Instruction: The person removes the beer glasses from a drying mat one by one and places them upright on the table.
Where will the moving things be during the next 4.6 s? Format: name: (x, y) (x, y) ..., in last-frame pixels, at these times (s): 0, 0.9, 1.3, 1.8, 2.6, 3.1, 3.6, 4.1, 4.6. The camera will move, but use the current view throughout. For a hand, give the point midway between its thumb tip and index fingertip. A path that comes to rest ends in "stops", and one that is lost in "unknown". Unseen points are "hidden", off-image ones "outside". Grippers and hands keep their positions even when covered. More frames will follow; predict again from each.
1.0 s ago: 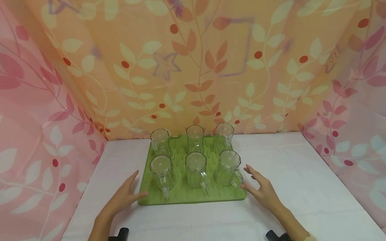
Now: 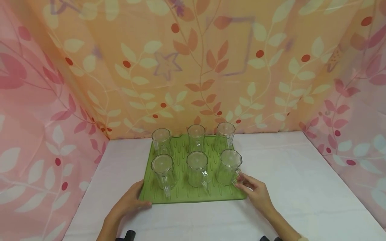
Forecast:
clear glass beer mug: (229, 167) (229, 166) (229, 165) (231, 165) (230, 150) (225, 144) (223, 141) (221, 138) (217, 139)
right hand: (238, 181) (239, 180) (242, 178) (245, 176) (247, 162) (243, 154) (240, 152) (236, 150) (230, 150)

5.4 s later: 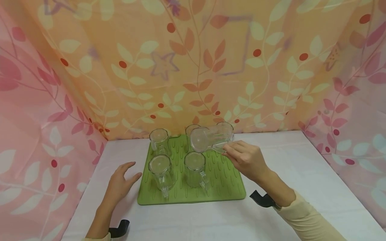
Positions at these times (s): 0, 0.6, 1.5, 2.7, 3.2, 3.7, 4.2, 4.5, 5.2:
clear glass beer mug: (210, 139) (208, 140) (201, 144) (198, 146) (197, 141) (196, 139) (195, 139) stops
left hand: (136, 169) (155, 143) (190, 135) (193, 141) (190, 139) (189, 139) (188, 140) (188, 141) (188, 144)
right hand: (222, 151) (218, 153) (211, 158) (206, 159) (205, 157) (211, 145) (215, 140) stops

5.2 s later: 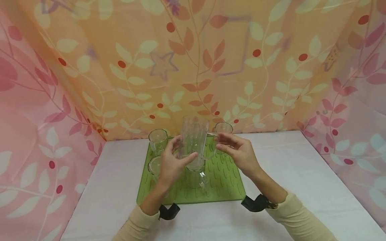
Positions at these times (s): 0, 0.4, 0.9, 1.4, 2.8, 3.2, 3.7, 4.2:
clear glass beer mug: (194, 142) (194, 142) (194, 142) (194, 142) (200, 134) (206, 129) (214, 120) (224, 114)
left hand: (188, 145) (188, 146) (190, 148) (189, 148) (188, 147) (184, 148) (167, 154) (147, 161)
right hand: (216, 142) (215, 142) (214, 143) (214, 144) (223, 135) (228, 131) (235, 125) (243, 118)

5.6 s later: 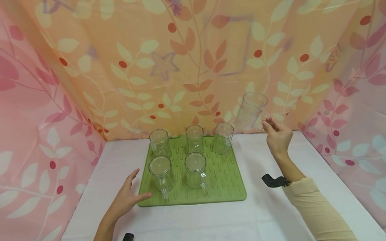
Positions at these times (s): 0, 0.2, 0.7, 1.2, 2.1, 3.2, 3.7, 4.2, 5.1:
clear glass beer mug: (249, 112) (250, 115) (249, 123) (246, 130) stops
left hand: (143, 182) (144, 184) (146, 190) (146, 193) (145, 196) unknown
right hand: (265, 119) (264, 123) (260, 131) (256, 136) (254, 140) (259, 145) (249, 156) (229, 168) (202, 185)

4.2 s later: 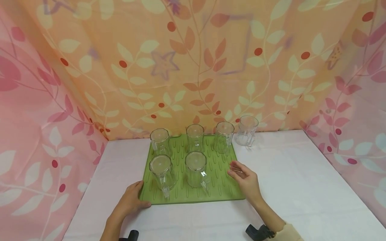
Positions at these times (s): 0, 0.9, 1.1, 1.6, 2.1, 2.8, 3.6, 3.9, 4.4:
clear glass beer mug: (196, 169) (196, 169) (196, 169) (197, 169) (198, 169) (198, 169) (201, 167) (201, 165) (203, 161)
right hand: (229, 167) (203, 183) (203, 185) (209, 180) (210, 180) (210, 180) (214, 175) (215, 173) (218, 169)

